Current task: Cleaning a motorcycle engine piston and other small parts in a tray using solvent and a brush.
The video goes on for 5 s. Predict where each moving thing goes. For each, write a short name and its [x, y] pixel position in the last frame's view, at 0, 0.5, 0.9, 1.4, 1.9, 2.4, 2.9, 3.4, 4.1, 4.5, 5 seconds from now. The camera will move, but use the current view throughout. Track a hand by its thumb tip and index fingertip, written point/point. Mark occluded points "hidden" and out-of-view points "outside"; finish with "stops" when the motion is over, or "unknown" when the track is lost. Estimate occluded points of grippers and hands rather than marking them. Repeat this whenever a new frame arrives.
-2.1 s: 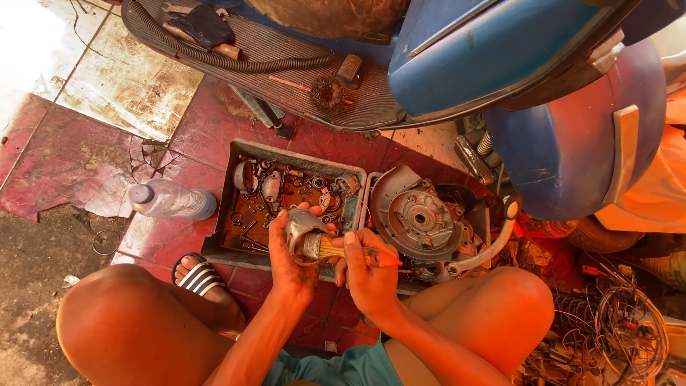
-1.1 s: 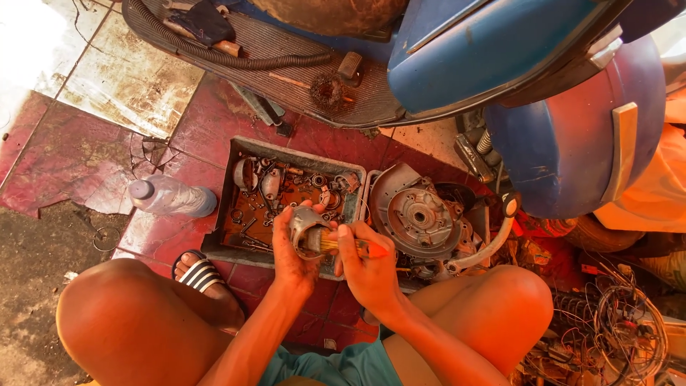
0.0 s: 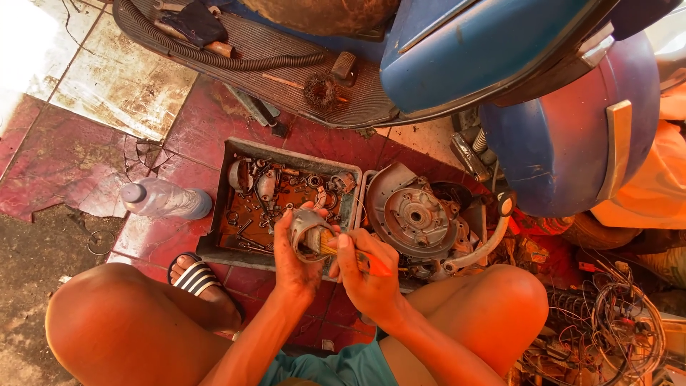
metal engine piston: [310, 235] [315, 232] [312, 232] [317, 235] [311, 232] [312, 234] [311, 233] [310, 232] [312, 243] [314, 245] [328, 253]
paintbrush with red-tipped yellow handle: [345, 250] [341, 261] [336, 258] [348, 251] [346, 244] [357, 239] [358, 244] [356, 239] [375, 235] [376, 238] [380, 239]
left hand: [288, 214]/[308, 203] [296, 217]/[310, 207] [289, 216]/[293, 212] [291, 216]/[310, 209] [284, 219]/[309, 214] [287, 216]/[308, 208] [284, 215]/[304, 208] [284, 214]/[302, 207] [294, 217]/[308, 211] [300, 211]/[328, 215] [327, 219]/[339, 233]
right hand: [340, 242]/[330, 245] [321, 248]/[324, 246] [315, 239]/[316, 249] [342, 232]/[328, 241] [348, 232]/[331, 242] [369, 224]/[347, 234] [370, 227]/[351, 240] [363, 224]/[346, 237] [397, 211]/[370, 230] [373, 219]/[362, 227] [377, 221]/[361, 228]

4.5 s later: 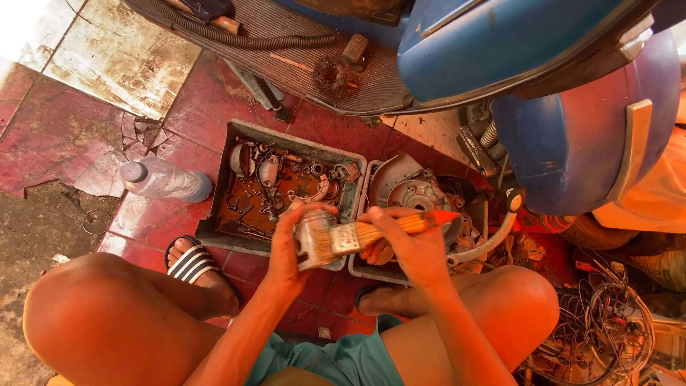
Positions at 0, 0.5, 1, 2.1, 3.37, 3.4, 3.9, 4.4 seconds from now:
metal engine piston: [314, 238] [328, 246] [326, 243] [330, 250] [334, 198] [334, 194] [322, 172] [321, 184]
paintbrush with red-tipped yellow handle: [378, 232] [383, 233] [378, 241] [390, 226] [376, 190] [378, 184] [378, 158] [364, 169]
left hand: [300, 202]/[329, 207] [328, 211]/[339, 226] [314, 206]/[332, 216] [318, 218]/[335, 215] [300, 162]/[346, 178] [305, 157]/[345, 173] [305, 131]/[334, 144] [300, 144]/[326, 160]
right hand: [376, 213]/[365, 220] [380, 215]/[363, 221] [371, 219]/[350, 230] [401, 199]/[373, 217] [387, 162]/[359, 173] [390, 156]/[360, 168] [384, 133]/[362, 148] [357, 154]/[342, 159]

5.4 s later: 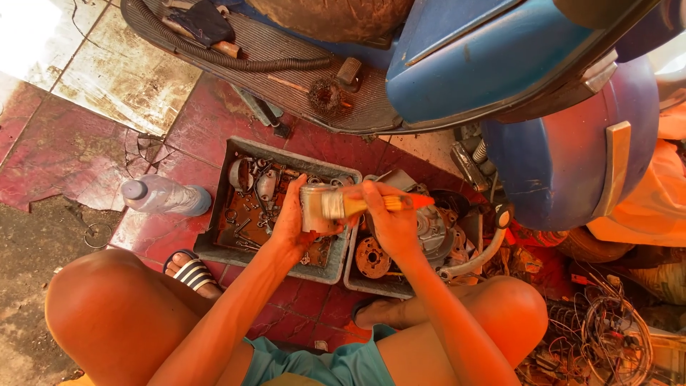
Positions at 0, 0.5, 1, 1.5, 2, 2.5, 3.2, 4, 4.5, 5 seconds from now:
left hand: [303, 171]/[326, 187] [296, 178]/[321, 192] [293, 176]/[320, 197] [298, 174]/[328, 195] [301, 179]/[330, 196] [301, 181]/[327, 194] [296, 183]/[321, 194] [285, 181]/[311, 191] [289, 183]/[312, 192] [287, 184]/[308, 197]

